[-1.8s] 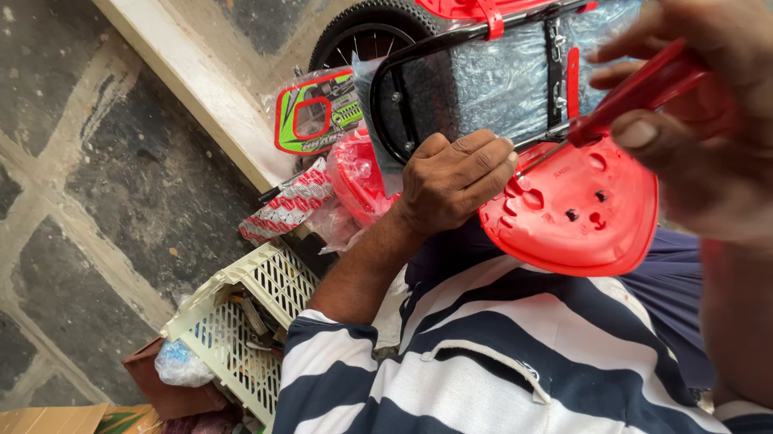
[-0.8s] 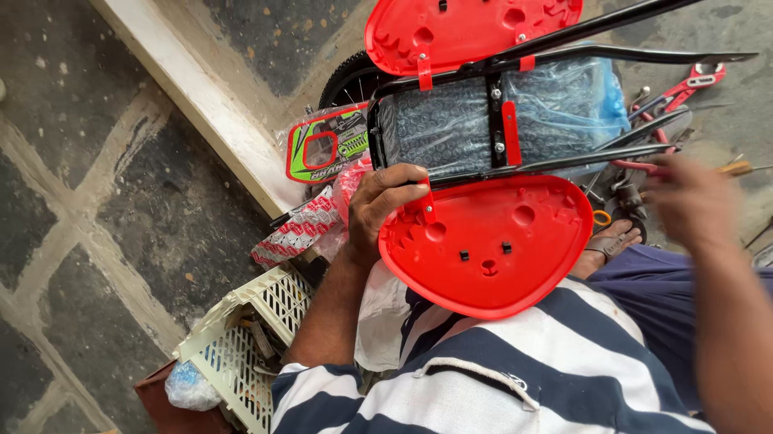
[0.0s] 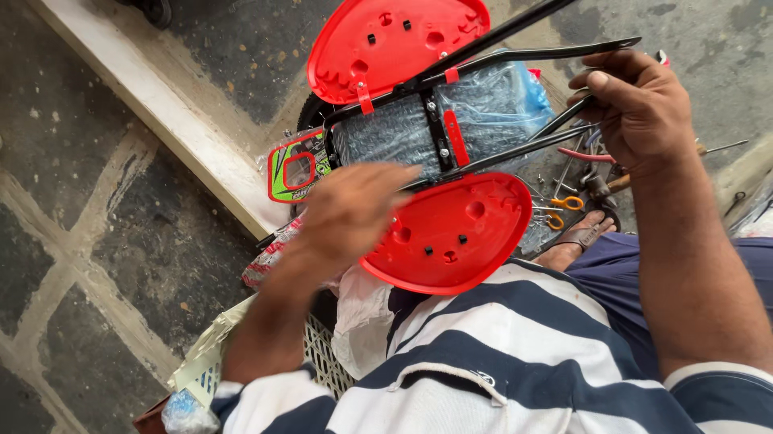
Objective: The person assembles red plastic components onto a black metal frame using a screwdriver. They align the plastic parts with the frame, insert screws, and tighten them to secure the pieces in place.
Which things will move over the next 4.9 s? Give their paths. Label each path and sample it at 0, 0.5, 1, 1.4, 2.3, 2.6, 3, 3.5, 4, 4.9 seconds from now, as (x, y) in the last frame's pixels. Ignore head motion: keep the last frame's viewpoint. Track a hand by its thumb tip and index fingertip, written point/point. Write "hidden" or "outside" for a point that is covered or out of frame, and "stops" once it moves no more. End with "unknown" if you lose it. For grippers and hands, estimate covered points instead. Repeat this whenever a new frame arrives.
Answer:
black metal carrier frame with plastic-wrapped seat: (437, 127) (432, 131) (439, 126) (430, 134) (409, 98) (408, 102) (395, 112) (371, 122) (379, 124) (384, 126)
red plastic side guard: (449, 235) (461, 238) (437, 228) (422, 240) (434, 216) (445, 219) (455, 216) stops
left hand: (409, 206)/(418, 174) (512, 162)/(504, 155) (451, 108)/(449, 93) (460, 183)/(453, 112) (440, 136)/(436, 119) (457, 152)/(451, 134) (455, 157)/(448, 138) (443, 168)/(426, 152) (438, 167)/(426, 148) (433, 166)/(430, 162)
right hand: (598, 75)/(592, 67) (622, 45)/(599, 63) (618, 42)/(599, 59) (610, 118)/(586, 120) (500, 167)/(492, 161) (505, 150)/(498, 149) (494, 139)/(488, 136) (462, 149)/(457, 144) (460, 165)/(458, 154) (449, 183)/(455, 150)

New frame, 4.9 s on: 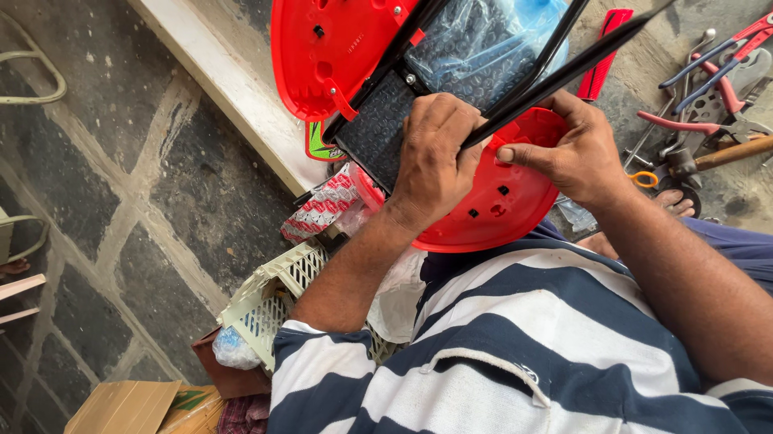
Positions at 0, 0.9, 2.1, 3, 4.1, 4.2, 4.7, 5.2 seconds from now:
black metal carrier frame with plastic-wrapped seat: (429, 84) (423, 85) (416, 91) (398, 97) (407, 93) (414, 91) stops
red plastic side guard: (498, 190) (508, 169) (510, 161) (480, 191) (487, 193) (496, 187) (519, 152) (513, 152)
left hand: (484, 133)/(481, 129) (480, 133)/(472, 128) (472, 131)/(477, 116) (465, 126)/(465, 125) (475, 125)/(477, 122) (477, 123)/(480, 120) (481, 125)/(493, 110) (483, 123)/(492, 110)
right hand: (500, 153)/(511, 113) (700, 106)/(708, 101) (605, 85)/(606, 79) (484, 136)/(481, 127) (491, 138)/(486, 126) (512, 133)/(513, 120) (607, 174)/(599, 160) (572, 166)/(567, 160)

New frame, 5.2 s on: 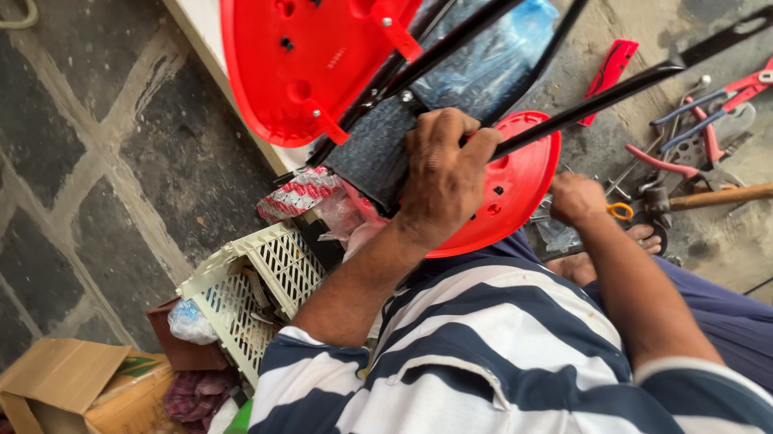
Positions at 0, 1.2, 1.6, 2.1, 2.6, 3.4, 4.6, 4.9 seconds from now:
black metal carrier frame with plastic-wrapped seat: (425, 102) (444, 105) (448, 103) (447, 103) (448, 104) (449, 119) (449, 99) (465, 87)
red plastic side guard: (510, 187) (518, 197) (519, 196) (517, 196) (516, 196) (509, 209) (518, 218) (515, 219)
red-handled screwdriver: hidden (579, 228) (573, 218) (572, 213) (573, 211) (576, 220) (585, 208) (582, 212)
left hand: (485, 150)/(497, 139) (502, 153)/(512, 146) (504, 154)/(512, 146) (503, 154)/(513, 146) (500, 155)/(514, 145) (494, 168)/(510, 159) (506, 141)/(515, 139) (510, 142)/(526, 142)
right hand: (558, 191)/(554, 184) (593, 219)/(605, 206) (585, 216)/(592, 199) (595, 239)/(584, 207) (596, 242)/(586, 215) (571, 254)/(576, 236) (588, 265)/(596, 224) (592, 210)/(604, 189)

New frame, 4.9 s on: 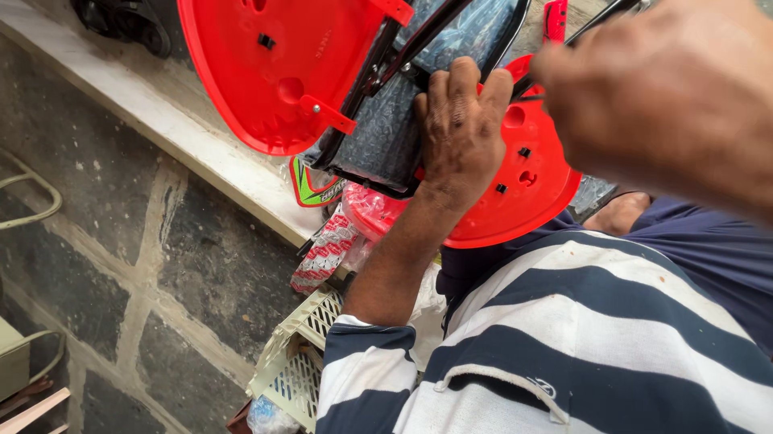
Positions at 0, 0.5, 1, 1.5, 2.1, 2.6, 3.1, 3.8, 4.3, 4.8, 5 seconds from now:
black metal carrier frame with plastic-wrapped seat: (417, 75) (422, 71) (427, 74) (431, 75) (431, 78) (432, 79) (432, 78) stops
red plastic side guard: (522, 166) (522, 169) (510, 192) (524, 177) (523, 189) (522, 185) (511, 196) (512, 191) (519, 181) (510, 187) (523, 177)
red-handled screwdriver: (536, 98) (531, 99) (529, 114) (544, 109) (538, 113) (535, 115) (533, 116) (535, 111) (535, 109) (530, 114) (540, 108)
left hand: (481, 101)/(493, 93) (491, 96)/(500, 87) (495, 97)/(501, 89) (496, 102)/(502, 94) (498, 101)/(503, 95) (501, 96)/(505, 91) (500, 98)/(503, 92) (494, 96)/(500, 90) (495, 95)/(500, 90) (497, 93)/(503, 85) (499, 94)/(506, 83)
right hand: (581, 115)/(580, 90) (591, 134)/(587, 104) (573, 143)/(577, 114) (597, 141)/(601, 115) (608, 164)/(594, 131) (571, 144)/(571, 111) (599, 171)/(587, 138) (582, 155)/(583, 141) (577, 122)/(584, 101) (577, 163)/(590, 130) (594, 125)/(584, 105)

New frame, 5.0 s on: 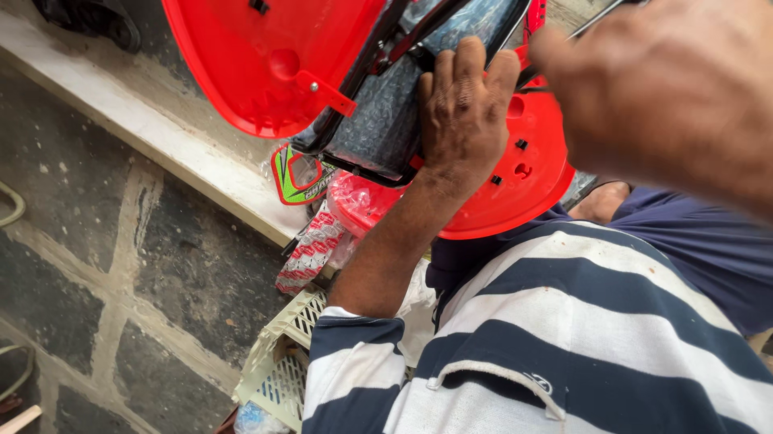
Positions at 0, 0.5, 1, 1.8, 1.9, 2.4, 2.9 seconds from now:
black metal carrier frame with plastic-wrapped seat: (420, 58) (420, 56) (423, 60) (425, 53) (423, 49) (430, 42) (468, 12)
red plastic side guard: (522, 163) (507, 179) (516, 176) (503, 195) (498, 195) (525, 153) (572, 125)
red-handled screwdriver: (539, 89) (530, 95) hidden hidden hidden (554, 93) (629, 77)
left hand: (495, 77)/(502, 66) (495, 76)/(500, 68) (500, 81)/(501, 65) (521, 76)/(504, 58) (520, 75)/(502, 63) (510, 58)/(511, 57) (565, 76)/(565, 50)
right hand: (595, 105)/(584, 85) (565, 132)/(586, 105) (564, 119)/(576, 95) (552, 98)/(535, 64) (558, 107)/(556, 79) (628, 132)/(656, 130) (650, 81)/(652, 70)

